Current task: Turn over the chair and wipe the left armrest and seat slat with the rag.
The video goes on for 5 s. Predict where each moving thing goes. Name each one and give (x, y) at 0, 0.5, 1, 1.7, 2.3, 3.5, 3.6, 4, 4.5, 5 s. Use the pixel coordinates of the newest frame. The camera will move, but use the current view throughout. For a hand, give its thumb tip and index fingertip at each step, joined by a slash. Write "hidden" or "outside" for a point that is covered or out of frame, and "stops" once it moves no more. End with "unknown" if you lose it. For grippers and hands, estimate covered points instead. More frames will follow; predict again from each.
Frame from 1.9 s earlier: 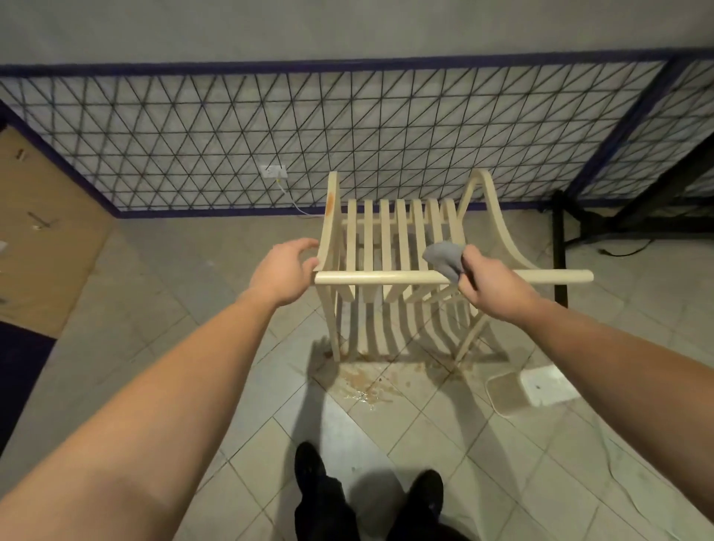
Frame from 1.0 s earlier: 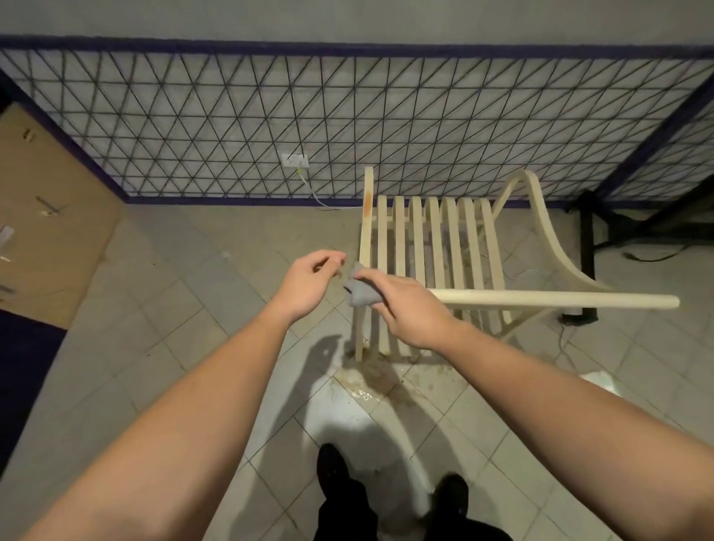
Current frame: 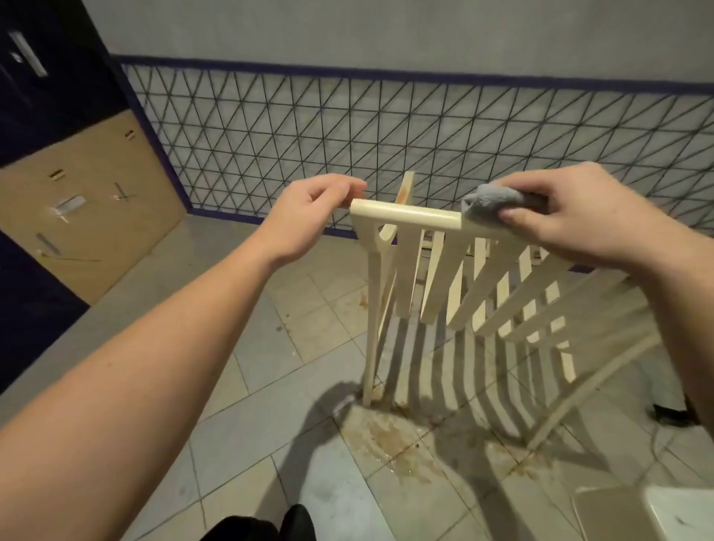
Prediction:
cream slatted armchair: (480, 279) (502, 277) (479, 288) (483, 292) (509, 300) (501, 292) (507, 294) (501, 305) (495, 298) (499, 295)
gray rag: (491, 204) (398, 279) (376, 319) (516, 219) outside (666, 241) (613, 260) (514, 273) (629, 292) (706, 337)
left hand: (344, 184)/(366, 189) (343, 196)/(368, 204) (355, 187)/(372, 208) (417, 203)/(417, 193) (412, 213)/(418, 195) (519, 272)/(509, 260) (531, 283)/(527, 269) (458, 306)/(476, 308) (536, 330)/(562, 342) (537, 321)/(537, 275)
right hand: (500, 216)/(472, 201) (425, 289)/(393, 272) (401, 330)/(376, 311) (535, 250)/(521, 203) outside (685, 251)/(654, 213) (628, 270)/(597, 232) (535, 279)/(499, 249) (639, 289)/(598, 271) (678, 355)/(696, 313)

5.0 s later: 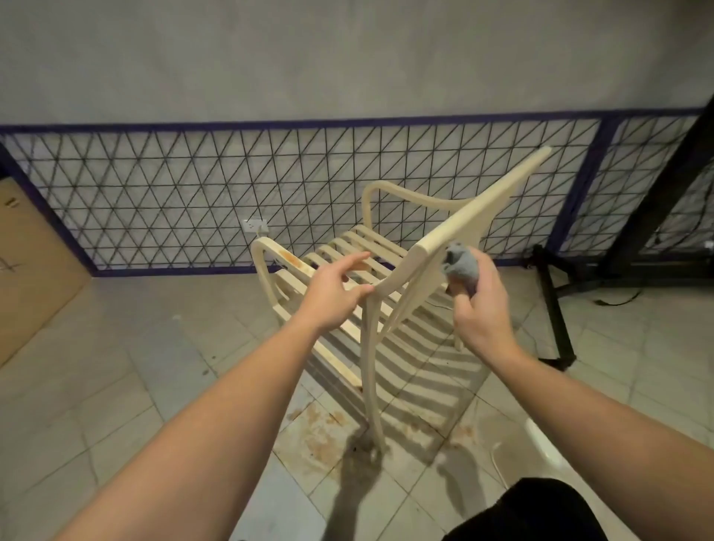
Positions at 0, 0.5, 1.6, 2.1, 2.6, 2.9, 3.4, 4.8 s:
cream slatted armchair: (379, 284) (359, 276) (396, 279) (400, 273) (397, 278) stops
gray rag: (461, 265) (420, 273) (518, 259) (581, 250) (465, 303) (470, 286) (459, 286) (515, 249)
left hand: (373, 284)/(370, 251) (313, 303)/(322, 304) (351, 288)/(371, 314) (413, 295)/(411, 301) (373, 312)/(375, 316) stops
right hand: (452, 282)/(450, 251) (396, 268)/(413, 257) (505, 256)/(517, 241) (555, 247)/(588, 234) (481, 301)/(461, 291) (473, 290)/(472, 277) (462, 291)/(461, 278) (540, 250)/(523, 235)

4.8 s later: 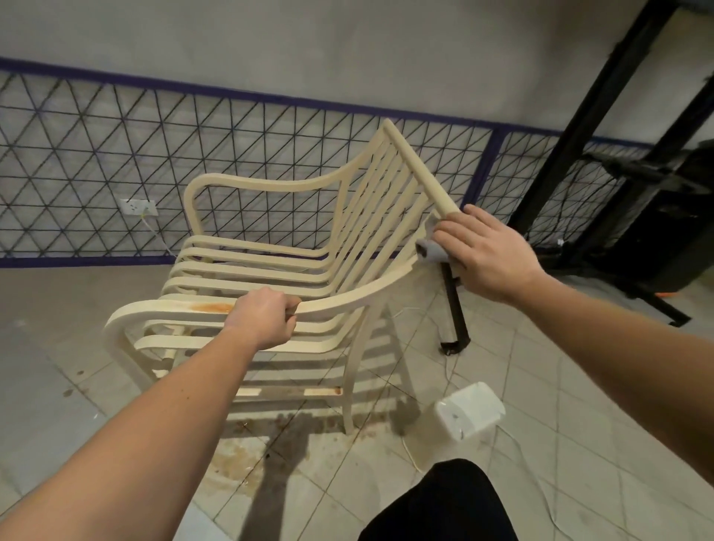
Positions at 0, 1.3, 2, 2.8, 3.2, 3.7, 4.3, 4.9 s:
cream slatted armchair: (312, 279) (305, 285) (303, 285) (295, 283) (295, 289) (301, 293) (302, 292) (296, 296)
gray rag: (433, 248) (352, 353) (374, 320) (307, 318) (335, 301) (324, 308) (298, 352) (248, 350)
left hand: (294, 314)/(284, 319) (294, 313)/(289, 318) (293, 313)/(287, 316) (197, 324)/(197, 304) (240, 332)/(224, 328) (238, 332)/(219, 337) (214, 341)/(214, 313) (188, 360)/(190, 343)
right hand: (455, 250)/(440, 234) (364, 360)/(351, 344) (380, 324)/(380, 305) (325, 322)/(298, 310) (333, 307)/(327, 296) (323, 318)/(315, 308) (315, 362)/(295, 331) (249, 341)/(253, 343)

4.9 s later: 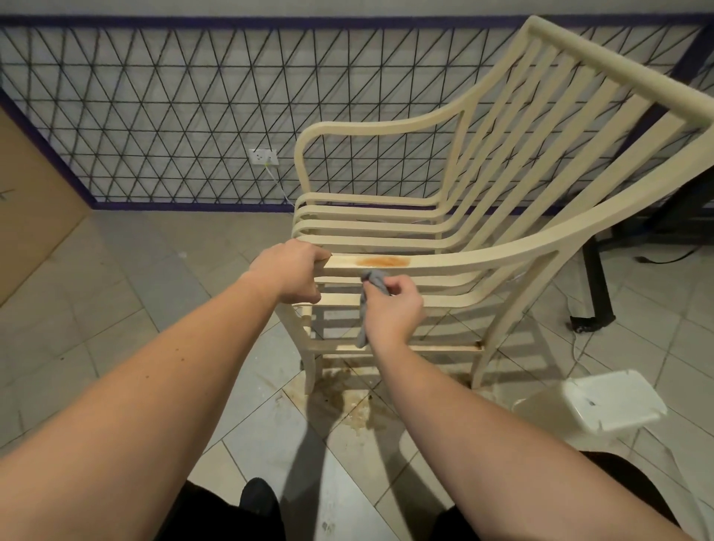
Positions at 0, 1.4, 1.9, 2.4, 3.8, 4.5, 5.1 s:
cream slatted armchair: (424, 240) (396, 241) (400, 238) (415, 240) (430, 238) (420, 238) (417, 237)
gray rag: (371, 292) (230, 241) (305, 256) (331, 250) (466, 197) (441, 243) (422, 231)
left hand: (315, 295)/(317, 279) (216, 228)/(217, 242) (294, 273)/(294, 283) (320, 263)/(323, 268) (331, 253)/(330, 233) (301, 268)/(321, 267) (299, 271)/(321, 276)
right hand: (372, 283)/(377, 287) (310, 270)/(325, 250) (345, 281)/(337, 263) (445, 294)/(447, 268) (465, 204)/(460, 191) (441, 255)/(435, 251) (423, 245)/(416, 228)

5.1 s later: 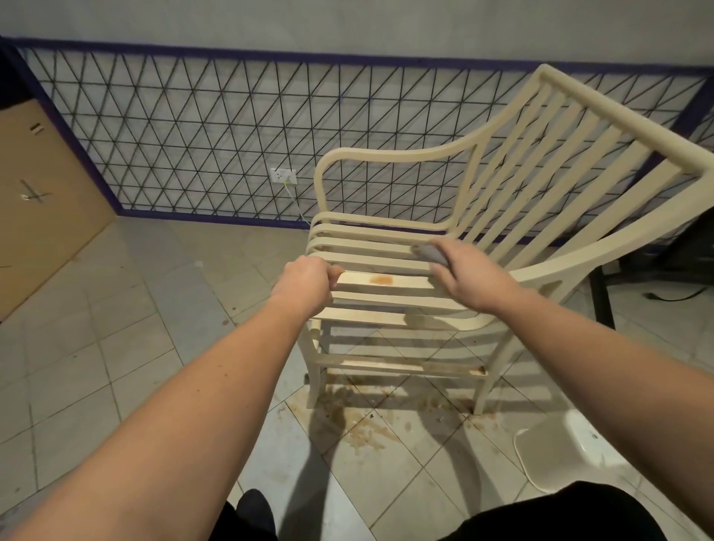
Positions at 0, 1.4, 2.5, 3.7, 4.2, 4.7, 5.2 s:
gray rag: (432, 253) (386, 306) (413, 251) (508, 276) (339, 276) (289, 286) (284, 242)
left hand: (314, 284)/(334, 290) (324, 278)/(338, 283) (300, 293)/(327, 270) (317, 285)/(332, 276) (251, 324)/(266, 300) (234, 338)/(245, 320) (289, 256)/(285, 242)
right hand: (432, 267)/(426, 250) (405, 314)/(384, 295) (417, 256)/(418, 240) (521, 285)/(503, 265) (346, 292)/(339, 282) (275, 322)/(269, 323) (290, 218)/(281, 229)

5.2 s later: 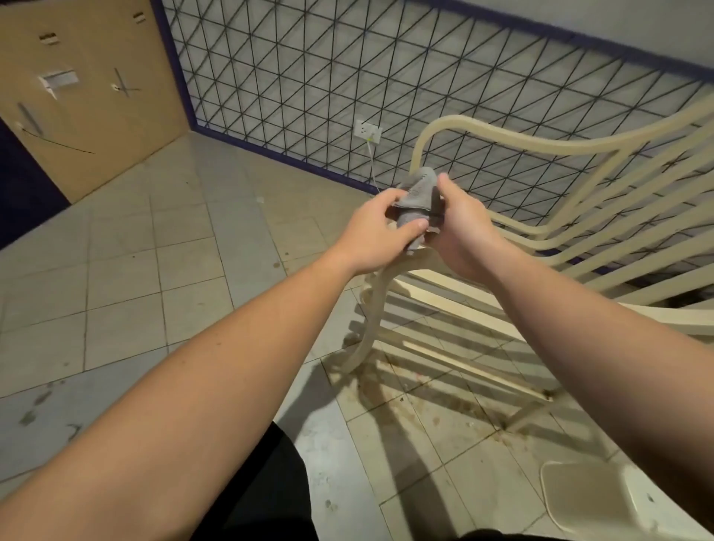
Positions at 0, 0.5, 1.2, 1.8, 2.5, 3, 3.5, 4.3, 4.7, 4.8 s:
cream slatted armchair: (524, 268) (523, 264) (525, 265) (508, 264) (506, 266) (512, 269) (521, 272) (521, 272) (516, 268) (512, 265)
gray rag: (418, 203) (445, 251) (467, 256) (342, 323) (353, 369) (365, 329) (407, 367) (392, 335) (411, 334) (420, 326)
left hand: (423, 220)/(417, 204) (455, 251)/(448, 248) (455, 268)/(472, 231) (330, 326)/(334, 321) (345, 374)/(344, 370) (363, 333)/(372, 337) (411, 356)/(413, 363) (371, 308)/(379, 293) (382, 306)/(385, 289) (385, 307)/(390, 294)
right hand: (436, 178)/(416, 188) (480, 259)/(478, 281) (492, 254)/(473, 253) (426, 257)/(415, 254) (428, 258)/(420, 256) (430, 253)/(419, 247) (391, 377)/(411, 345) (396, 352)/(396, 318) (418, 345)/(415, 329) (422, 336)/(422, 322)

